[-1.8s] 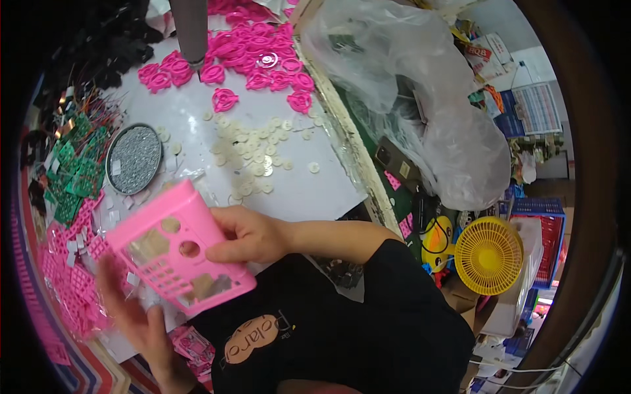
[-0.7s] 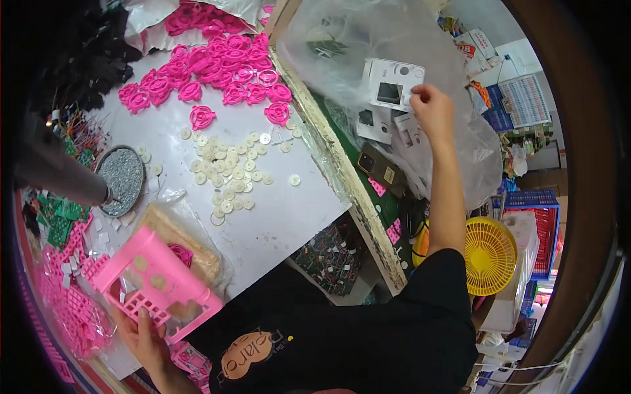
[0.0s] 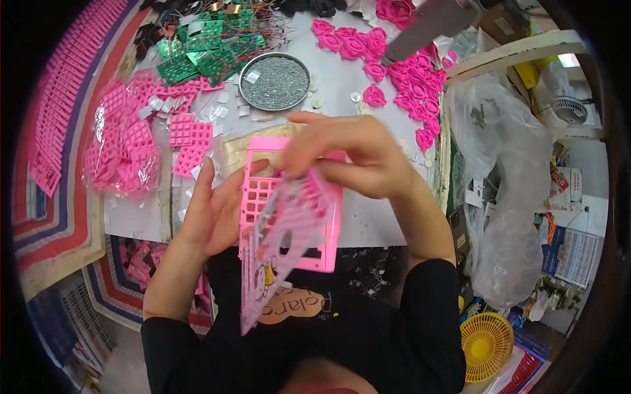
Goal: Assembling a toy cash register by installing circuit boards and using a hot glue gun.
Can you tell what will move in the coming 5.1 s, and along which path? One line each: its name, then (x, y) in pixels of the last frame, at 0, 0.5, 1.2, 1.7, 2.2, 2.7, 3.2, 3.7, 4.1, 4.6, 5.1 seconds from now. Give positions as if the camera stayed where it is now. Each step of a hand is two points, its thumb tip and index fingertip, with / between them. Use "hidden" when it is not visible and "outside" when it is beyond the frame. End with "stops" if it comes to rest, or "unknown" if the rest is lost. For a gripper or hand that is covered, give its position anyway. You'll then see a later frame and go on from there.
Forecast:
pink plastic toy panel: (288, 202) (258, 181) (255, 173) (260, 169) (254, 177) (229, 170) (230, 158) (247, 167) (274, 169) (269, 177) (270, 174)
Hello Kitty printed card: (281, 241) (254, 179) (218, 208) (234, 192) (234, 194) (224, 185) (228, 172) (242, 180) (263, 185) (267, 203) (268, 150)
left hand: (206, 154)/(268, 160) (229, 198)/(210, 150) (212, 208)/(147, 151) (249, 206)/(184, 146) (251, 211)/(191, 159) (176, 173)/(172, 153) (161, 160)/(189, 146) (183, 156)/(203, 148) (222, 202)/(226, 185) (234, 231)/(246, 216) (258, 242)/(275, 208)
right hand: (317, 177)/(301, 162) (289, 212)/(280, 161) (291, 172)/(265, 157) (277, 193)/(262, 164) (266, 238)/(252, 173) (259, 229)/(250, 166) (269, 223)/(262, 176) (286, 227)/(276, 185) (317, 145)/(298, 125) (298, 179)/(285, 146) (310, 161)/(304, 143)

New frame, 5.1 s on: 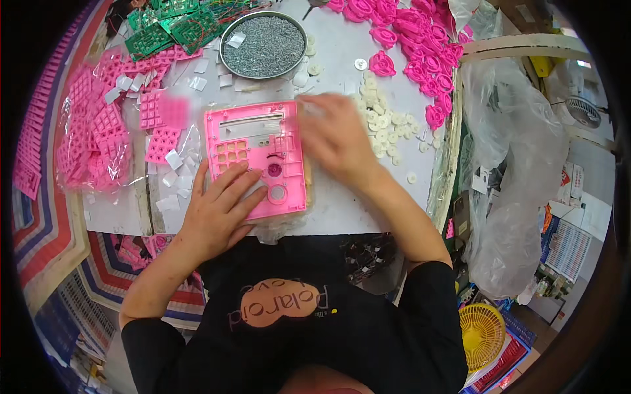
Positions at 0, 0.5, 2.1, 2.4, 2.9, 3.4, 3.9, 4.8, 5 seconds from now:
gray electric screwdriver: outside outside outside outside (410, 187) (409, 185) (353, 203) (492, 53) (492, 53)
pink button keypad: (163, 145) (163, 145) (163, 145) (163, 145) (163, 145) (163, 145) (163, 145) (146, 137) (183, 162)
left hand: (245, 228)/(262, 192) (254, 220)/(263, 187) (266, 51)/(262, 51) (271, 51)/(264, 54) (276, 191)/(278, 185) (274, 187)/(270, 171) (272, 189)/(271, 182) (122, 153)/(139, 143) (151, 170)/(174, 165)
right hand: (303, 138)/(296, 117) (329, 68)/(324, 60) (283, 162)/(286, 143) (511, 36)/(500, 7) (366, 241)/(354, 162) (300, 197)/(312, 151) (261, 195)/(272, 181) (412, 110)/(515, 110) (261, 168)/(243, 150)

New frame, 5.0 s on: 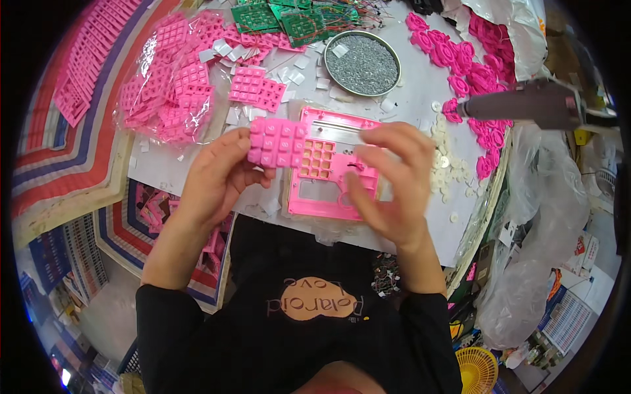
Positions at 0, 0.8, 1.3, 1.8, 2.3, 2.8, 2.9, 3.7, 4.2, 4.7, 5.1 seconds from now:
pink button keypad: (277, 143) (317, 159) hidden hidden hidden (318, 159) stops
circuit board with wires: hidden hidden hidden (258, 5) (207, 23) (278, 65) (291, 114) (248, 129) (267, 158) (240, 130) (283, 181)
left hand: (244, 138)/(267, 143) (293, 192)/(306, 178) (242, 88)/(242, 70) (255, 1)/(236, 4) (192, 18)/(185, 22) (253, 92)/(255, 89) (274, 144)/(284, 141) (241, 145)/(254, 122) (259, 177)/(277, 146) (229, 145)/(241, 121) (276, 194)/(292, 173)
right hand: (355, 173)/(358, 153) (326, 155)/(330, 137) (298, 227)/(308, 158) (298, 222)/(306, 159) (301, 201)/(303, 159) (347, 125)/(297, 99) (350, 116)/(299, 100) (375, 122)/(344, 117) (344, 141)/(316, 132) (381, 179)/(353, 185) (364, 181)/(358, 180)

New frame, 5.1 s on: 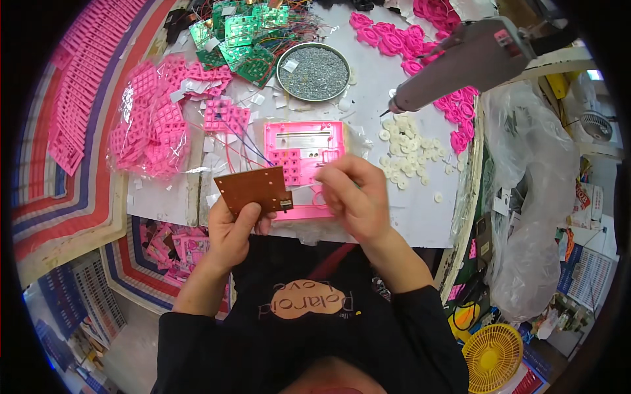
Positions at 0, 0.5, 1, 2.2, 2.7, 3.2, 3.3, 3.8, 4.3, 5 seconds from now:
gray electric screwdriver: (463, 64) (463, 64) (463, 64) (463, 64) (463, 64) (463, 64) (469, 55) (436, 167) (429, 161) (381, 139)
circuit board with wires: (253, 192) (291, 232) (312, 244) (291, 165) stops
left hand: (250, 204)/(261, 184) (283, 243)/(291, 232) (298, 256)/(303, 244) (288, 228)/(286, 184) (313, 83)/(313, 81) (313, 70)/(305, 72) (320, 73)/(312, 73) (304, 197)/(304, 188) (287, 186)/(281, 181) (292, 198)/(287, 194)
right hand: (322, 176)/(317, 177) (420, 247)/(437, 218) (312, 245)/(301, 219) (308, 200)/(294, 174) (303, 197)/(292, 172) (483, 74)/(485, 38) (453, 72)/(431, 26) (362, 193)/(360, 139) (325, 175)/(330, 135) (286, 155)/(293, 135)

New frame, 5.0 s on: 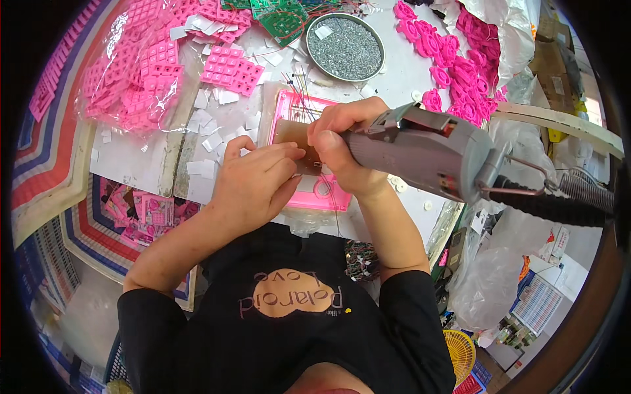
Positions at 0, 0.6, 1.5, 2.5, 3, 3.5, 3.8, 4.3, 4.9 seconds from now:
gray electric screwdriver: (419, 150) (478, 198) (396, 209) (420, 131) (389, 126) (485, 71) (539, 123) stops
left hand: (291, 181)/(287, 176) (313, 172)/(314, 162) (334, 71)/(327, 70) (278, 203)/(255, 201) (273, 221)/(259, 221) (279, 204)/(276, 197) (277, 174)/(270, 187) (273, 173)/(275, 168) (270, 172)/(271, 164)
right hand: (308, 135)/(327, 117) (407, 205)/(413, 155) (293, 189)/(301, 176) (293, 126)/(314, 99) (262, 130)/(276, 112) (364, 94)/(429, 48) (301, 183)/(294, 163) (290, 173)/(296, 169) (291, 173)/(293, 170)

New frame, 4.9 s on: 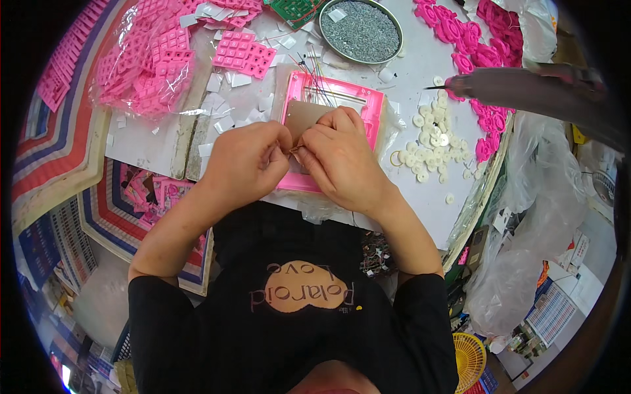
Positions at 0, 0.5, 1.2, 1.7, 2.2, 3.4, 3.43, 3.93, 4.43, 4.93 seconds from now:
left hand: (282, 155)/(283, 146) (284, 157)/(281, 149) (301, 166)/(302, 159) (298, 150)/(300, 150) (291, 156)/(297, 143) (259, 174)/(252, 171) (257, 171)/(248, 170) (267, 141)/(262, 150) (300, 171)/(298, 163) (298, 177)/(308, 172)
right hand: (303, 156)/(306, 153) (302, 154)/(308, 153) (314, 170)/(316, 159) (305, 180)/(307, 170) (308, 180)/(302, 169) (315, 192)/(300, 167) (315, 191)/(301, 166) (312, 192)/(297, 159) (325, 188)/(321, 164) (336, 180)/(342, 158)

